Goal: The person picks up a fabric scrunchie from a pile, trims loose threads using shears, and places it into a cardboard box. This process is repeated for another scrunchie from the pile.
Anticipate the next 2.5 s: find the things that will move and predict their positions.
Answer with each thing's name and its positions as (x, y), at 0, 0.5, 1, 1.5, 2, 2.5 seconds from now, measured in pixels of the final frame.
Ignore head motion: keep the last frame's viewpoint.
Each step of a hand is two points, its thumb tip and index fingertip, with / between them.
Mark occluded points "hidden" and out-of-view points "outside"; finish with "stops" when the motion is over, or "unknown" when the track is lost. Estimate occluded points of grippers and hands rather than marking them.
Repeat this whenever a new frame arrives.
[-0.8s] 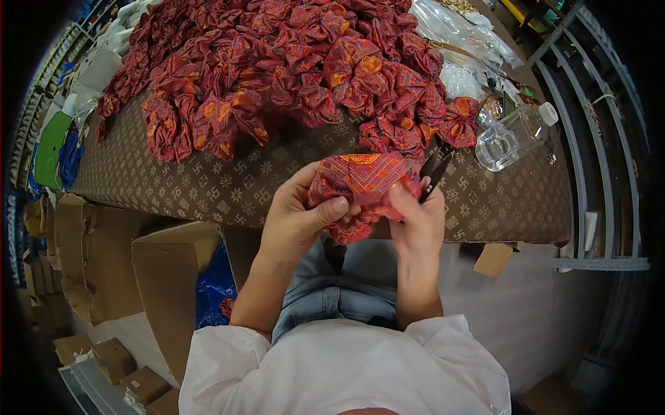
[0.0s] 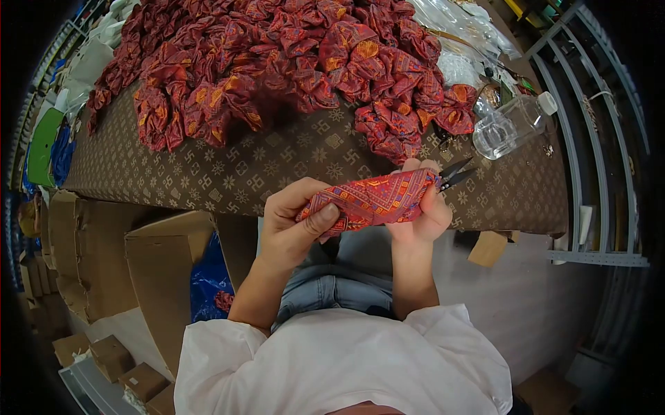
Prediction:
red patterned fabric scrunchie: (368, 201) (367, 199) (335, 200) (323, 206) (314, 218) (309, 222)
black thread shears: (449, 177) (434, 195) (421, 170) (353, 211) (346, 218) (343, 219)
left hand: (329, 208)/(339, 196) (355, 206)/(350, 182) (328, 211)/(328, 198) (329, 220)/(329, 202) (322, 227)/(322, 212) (319, 230)/(319, 217)
right hand: (441, 196)/(429, 175) (397, 207)/(391, 193) (423, 173)/(394, 147) (344, 225)/(349, 185) (345, 232)/(344, 196) (345, 233)/(339, 200)

